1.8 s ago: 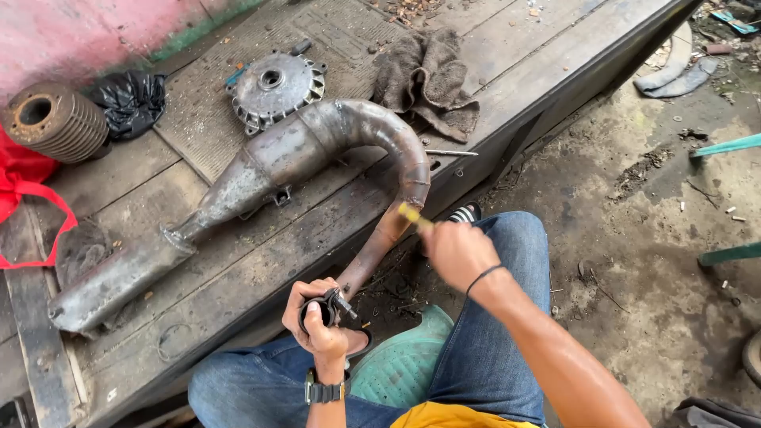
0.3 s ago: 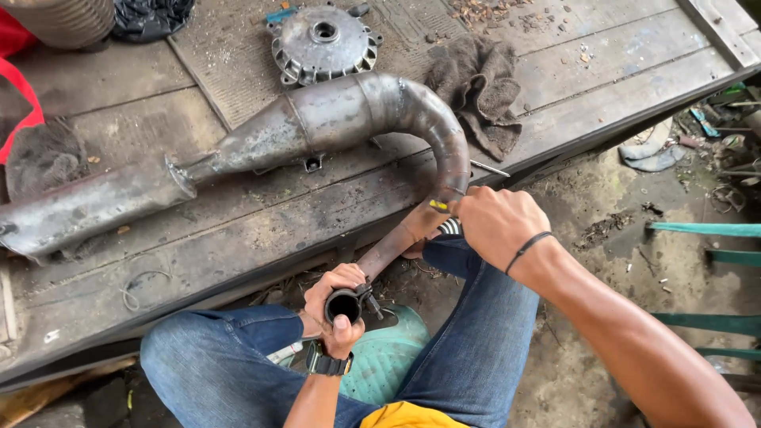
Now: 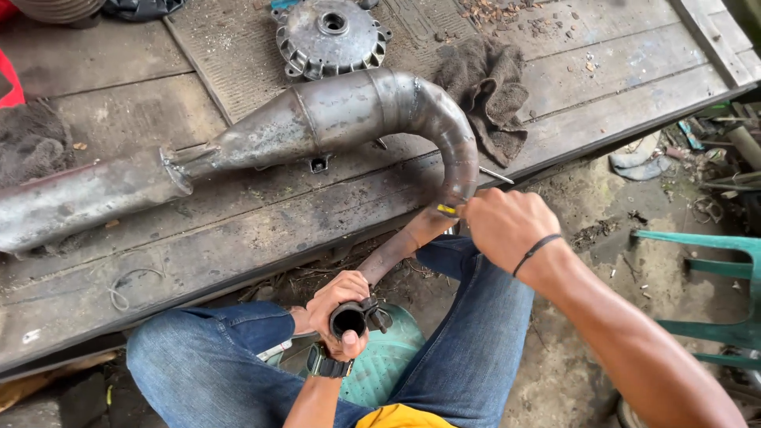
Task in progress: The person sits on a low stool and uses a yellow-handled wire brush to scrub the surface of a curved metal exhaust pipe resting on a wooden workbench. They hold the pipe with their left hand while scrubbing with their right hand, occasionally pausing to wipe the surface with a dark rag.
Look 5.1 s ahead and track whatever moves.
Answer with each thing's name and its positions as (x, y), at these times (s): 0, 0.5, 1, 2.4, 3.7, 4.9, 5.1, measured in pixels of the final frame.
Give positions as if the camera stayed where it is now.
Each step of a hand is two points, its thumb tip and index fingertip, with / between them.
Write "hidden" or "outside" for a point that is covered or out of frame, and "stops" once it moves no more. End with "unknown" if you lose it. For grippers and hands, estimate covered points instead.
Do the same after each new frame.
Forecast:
yellow-handled wire brush: (452, 212) (432, 209) (432, 208) (447, 222) (440, 213) (441, 245) (464, 239)
right hand: (485, 211)/(474, 222) (474, 212)/(453, 217) (462, 205)/(443, 204) (470, 249)/(461, 259) (461, 225)/(455, 255) (468, 280)/(454, 299) (488, 266)/(465, 266)

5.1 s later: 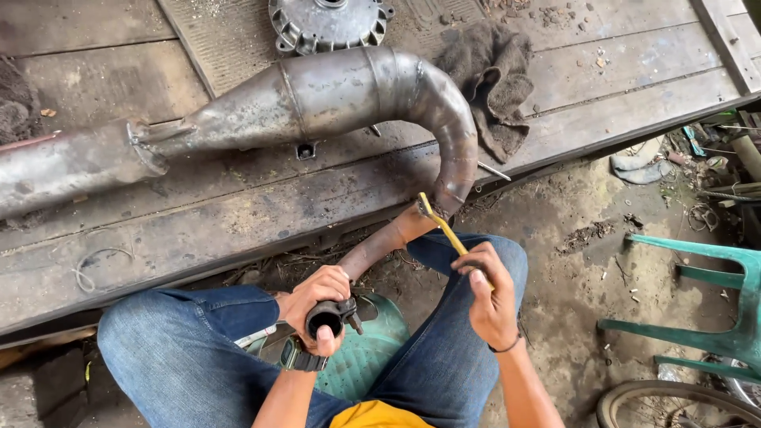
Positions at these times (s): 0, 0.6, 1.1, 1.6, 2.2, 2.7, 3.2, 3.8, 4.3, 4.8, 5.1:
curved metal exhaust pipe: (319, 95) (320, 99) (322, 101) (326, 100) (335, 102) (357, 109) (368, 112) (375, 110) (380, 110) (385, 107) (387, 105)
yellow-handled wire brush: (453, 238) (453, 251) (445, 260) (452, 254) (440, 255) (439, 240) (444, 222) (411, 233) (438, 221) (428, 228) (427, 228)
left hand: (326, 328)/(345, 304) (326, 332)/(346, 304) (332, 333)/(347, 301) (330, 334)/(344, 302) (323, 307)/(345, 286) (316, 277)/(342, 269) (293, 240)/(327, 247) (288, 236)/(323, 243) (282, 238)/(316, 245) (266, 230)/(302, 238) (262, 231)/(299, 239)
right hand: (476, 268)/(452, 266) (465, 279)/(463, 260) (451, 286)/(447, 267) (458, 284)/(458, 265) (440, 282)/(437, 276) (439, 256)/(431, 251) (444, 241)/(431, 244) (414, 249)/(399, 250) (443, 232)/(421, 252) (430, 242)/(417, 255) (430, 239)/(412, 257)

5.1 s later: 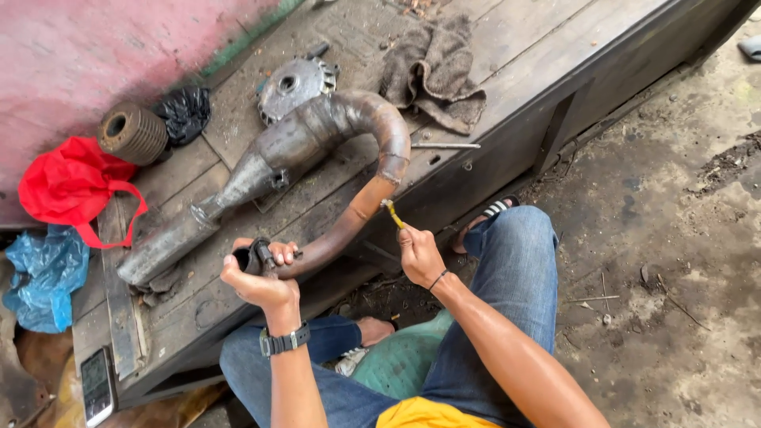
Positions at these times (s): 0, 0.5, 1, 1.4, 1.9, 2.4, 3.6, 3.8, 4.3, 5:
curved metal exhaust pipe: (288, 145) (288, 145) (283, 145) (282, 146) (278, 148) (280, 151) (266, 144) (263, 143) (245, 156) (255, 154)
yellow-handled wire brush: (397, 220) (381, 229) (388, 221) (378, 231) (385, 231) (398, 217) (468, 113) stops
dark brown rag: (432, 75) (432, 75) (432, 75) (432, 75) (432, 75) (432, 75) (420, 65) (430, 37) (355, 214) (352, 208)
left hand: (225, 257)/(259, 257) (213, 247)/(251, 250) (213, 247)/(250, 251) (215, 249)/(254, 254) (252, 264)/(285, 263) (269, 275)/(299, 271) (264, 281)/(296, 275) (262, 277)/(296, 273) (255, 269)/(291, 263) (258, 271)/(292, 263)
right hand: (406, 228)/(403, 249) (386, 234)/(375, 266) (397, 234)/(390, 249) (385, 240)/(383, 251) (394, 245)/(398, 247) (410, 230)/(413, 243) (443, 66)/(460, 66) outside (384, 241)/(341, 198) (365, 228)/(342, 211)

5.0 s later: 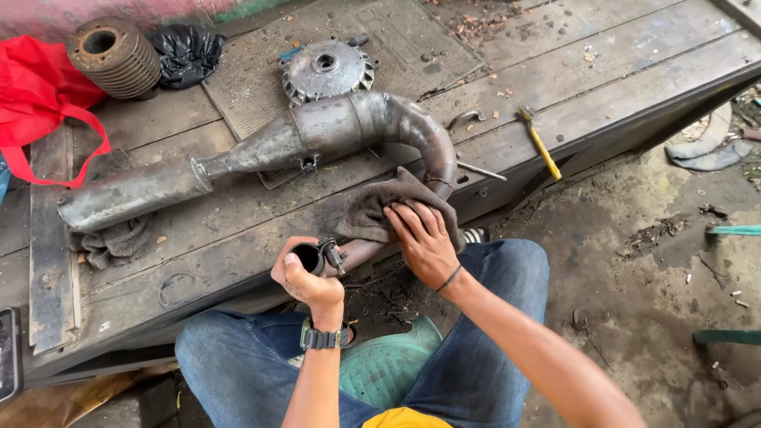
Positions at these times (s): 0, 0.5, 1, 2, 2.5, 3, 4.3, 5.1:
yellow-handled wire brush: (541, 146) (541, 146) (541, 146) (541, 146) (541, 146) (541, 146) (364, 263) (368, 246)
dark brown rag: (386, 208) (430, 264) (425, 233) (390, 217) (418, 258) hidden (460, 71) (460, 71)
left hand: (292, 255)/(327, 253) (296, 254)/(329, 255) (299, 252)/(333, 257) (289, 253)/(325, 255) (292, 259)/(326, 257) (301, 274)/(329, 271) (338, 273)/(326, 256) (329, 272)/(330, 259)
right hand: (401, 232)/(384, 210) (457, 250)/(448, 239) (453, 212)/(431, 195) (410, 196)/(399, 201) (436, 212)/(431, 243) unknown

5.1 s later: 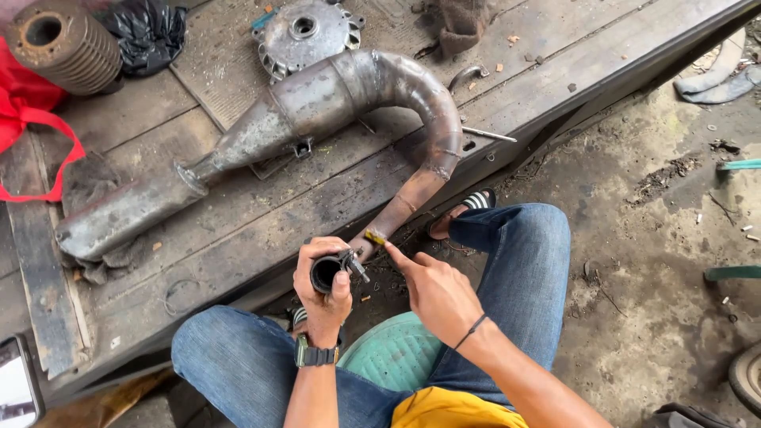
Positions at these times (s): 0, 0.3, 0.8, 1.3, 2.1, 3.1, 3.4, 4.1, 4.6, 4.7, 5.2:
yellow-handled wire brush: (380, 240) (381, 241) (373, 238) (414, 231) (421, 219) (415, 225) (415, 231) (409, 214) (434, 172) (415, 191) (412, 174)
left hand: (342, 273)/(340, 256) (340, 272)/(340, 255) (333, 273)/(343, 257) stops
right hand: (418, 269)/(396, 246) (422, 266)/(398, 242) (411, 274)/(391, 245) (416, 260)/(410, 269) (424, 245)/(421, 256) (413, 254)/(409, 262) (421, 249)/(413, 257) (428, 252)/(408, 224) (454, 214)/(430, 189) (451, 216)/(429, 192) (446, 189)/(452, 187)

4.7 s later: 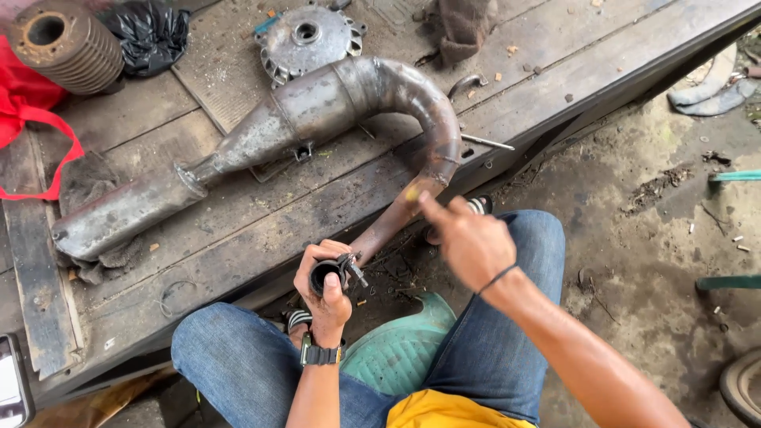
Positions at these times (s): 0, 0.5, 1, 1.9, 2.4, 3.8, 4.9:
curved metal exhaust pipe: (309, 106) (307, 109) (297, 109) (291, 114) (292, 115) (279, 122) (280, 121)
yellow-handled wire brush: (415, 195) (413, 178) (406, 172) (402, 177) (395, 177) (391, 184) (387, 190)
right hand: (450, 221)/(428, 196) (445, 194)/(452, 192) (426, 163)/(436, 170) (418, 177)/(418, 178) (412, 180)/(414, 178) (414, 179)/(420, 180) (418, 200)/(414, 203)

